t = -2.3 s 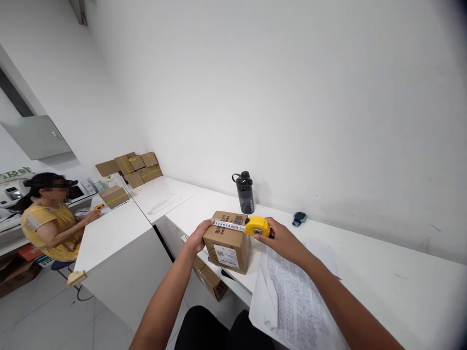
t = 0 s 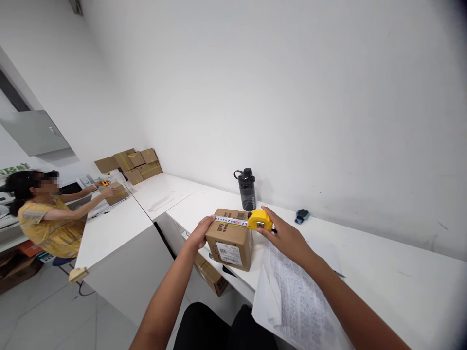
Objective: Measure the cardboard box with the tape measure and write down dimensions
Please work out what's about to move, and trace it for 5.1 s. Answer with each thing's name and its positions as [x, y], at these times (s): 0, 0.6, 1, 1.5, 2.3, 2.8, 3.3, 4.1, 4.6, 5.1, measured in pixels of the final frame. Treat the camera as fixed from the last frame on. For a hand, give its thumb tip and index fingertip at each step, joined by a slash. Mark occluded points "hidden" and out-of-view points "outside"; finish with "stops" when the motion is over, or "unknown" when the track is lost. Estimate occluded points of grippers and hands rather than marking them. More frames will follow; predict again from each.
red and black pen: hidden hidden hidden hidden hidden hidden hidden hidden [302, 254] [323, 276]
right hand: [261, 226]/[262, 207] [261, 229]/[262, 210] [261, 231]/[261, 212] [262, 231]/[262, 215] [262, 230]/[262, 214] [262, 230]/[262, 214] [262, 230]/[262, 214] [262, 230]/[262, 214] [307, 251]/[306, 237] [324, 278]/[332, 282]

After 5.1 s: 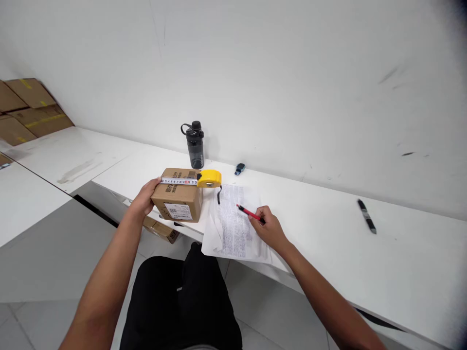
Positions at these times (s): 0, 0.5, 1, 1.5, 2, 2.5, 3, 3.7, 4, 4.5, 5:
red and black pen: [250, 214] [269, 227] [270, 234] [270, 233] [270, 234] [270, 232] [270, 233] [270, 233] [271, 232] [267, 238] [236, 218]
right hand: [251, 215]/[255, 216] [253, 225]/[250, 231] [252, 229]/[256, 244] [253, 230]/[254, 243] [253, 230]/[255, 244] [253, 230]/[255, 244] [254, 230]/[257, 244] [255, 231]/[263, 246] [257, 229]/[259, 244] [254, 228]/[255, 224] [248, 222]/[252, 205]

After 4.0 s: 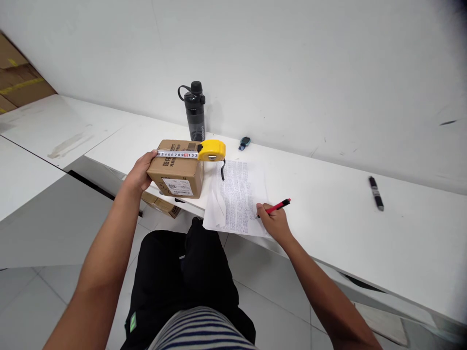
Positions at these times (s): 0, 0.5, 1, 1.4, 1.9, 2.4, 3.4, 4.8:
yellow tape measure: [212, 151] [212, 153] [210, 154] [202, 156] [170, 212] [163, 194] [158, 192] [155, 196]
red and black pen: [274, 208] [270, 213] [240, 193] stops
left hand: [157, 150]/[163, 154] [155, 153]/[157, 154] [151, 156]/[155, 159] [147, 152]/[148, 159] [172, 128]/[176, 137] [177, 141]/[177, 150] [177, 143]/[179, 152] [176, 134]/[178, 151]
right hand: [258, 205]/[260, 219] [256, 204]/[256, 200] [249, 198]/[255, 181] [195, 165]/[202, 149] [143, 219]/[156, 206] [138, 196]/[149, 183] [136, 195]/[147, 180] [139, 196]/[146, 184]

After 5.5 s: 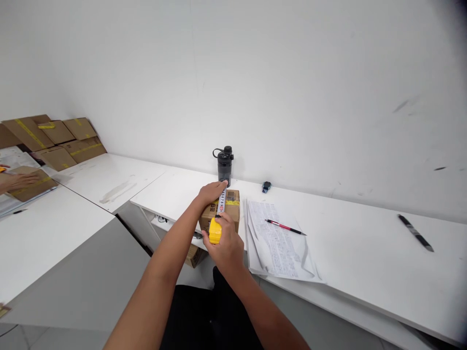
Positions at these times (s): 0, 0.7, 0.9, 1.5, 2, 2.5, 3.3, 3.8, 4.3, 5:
yellow tape measure: [215, 230] [255, 233] [271, 247] [273, 233] [204, 198] [216, 202] [256, 203] [204, 200] [258, 259] [324, 295]
small cardboard box with white label: [220, 214] [220, 214] [220, 214] [206, 212] [223, 226] [225, 224] [224, 218] [225, 221] [220, 211] [220, 211]
left hand: [228, 180]/[225, 192] [253, 192]/[239, 203] [266, 224]/[254, 238] [196, 218]/[186, 200] [207, 214]/[197, 204] [207, 216]/[201, 205] [206, 214]/[201, 204] [205, 212]/[199, 203] [257, 278]/[248, 254] [320, 308]/[319, 285]
right hand: [208, 230]/[215, 219] [244, 238]/[258, 227] [258, 252]/[271, 239] [271, 233]/[278, 226] [203, 204]/[200, 192] [215, 210]/[211, 197] [256, 212]/[251, 198] [204, 208]/[203, 196] [275, 274]/[259, 244] [300, 234]/[295, 231]

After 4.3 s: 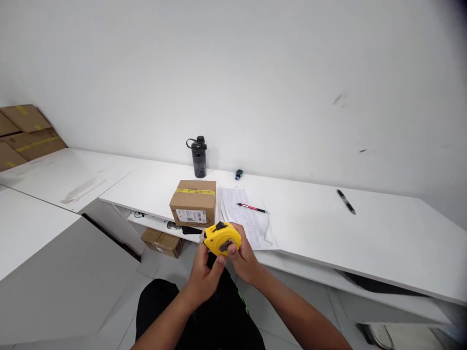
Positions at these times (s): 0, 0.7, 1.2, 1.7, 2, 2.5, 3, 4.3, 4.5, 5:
yellow tape measure: [222, 238] [279, 261] [276, 261] [277, 262] [277, 262] [277, 262] [277, 262] [277, 262] [277, 262] [286, 268]
red and black pen: [252, 208] [254, 204] [275, 214] [289, 226] [287, 227] [287, 226] [287, 226] [287, 224] [289, 225] [266, 226]
left hand: [221, 254]/[215, 235] [277, 272]/[276, 254] [273, 268]/[274, 253] [273, 268]/[277, 255] [273, 267]/[277, 255] [273, 268]/[275, 254] [273, 267]/[275, 254] [273, 267]/[275, 254] [273, 266]/[275, 254] [288, 283]/[283, 261]
right hand: [232, 248]/[223, 225] [261, 213]/[258, 212] [271, 226]/[272, 226] [270, 226]/[271, 236] [268, 227]/[270, 237] [269, 227]/[270, 236] [269, 226]/[273, 237] [270, 225]/[275, 237] [271, 223]/[272, 233] [272, 224]/[269, 215]

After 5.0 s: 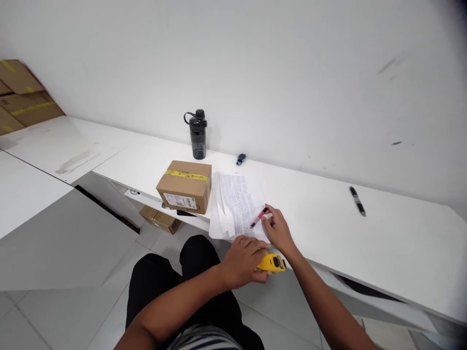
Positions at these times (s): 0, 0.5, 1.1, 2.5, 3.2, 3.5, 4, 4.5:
yellow tape measure: [271, 262] [220, 244] [203, 251] [189, 254] [201, 238] [223, 205] [217, 182] [216, 181]
red and black pen: [258, 218] [244, 203] stops
left hand: [270, 277]/[269, 255] [215, 252]/[220, 241] [197, 261]/[201, 246] [182, 264]/[183, 241] [179, 246]/[183, 226] [164, 188]/[160, 192] [168, 172]/[163, 177] [169, 173]/[164, 180]
right hand: [264, 216]/[264, 206] [273, 227]/[272, 216] [209, 259]/[217, 236] [195, 258]/[191, 231] [189, 250]/[206, 222] [214, 212]/[228, 186] [210, 186]/[216, 166] [208, 186]/[214, 167]

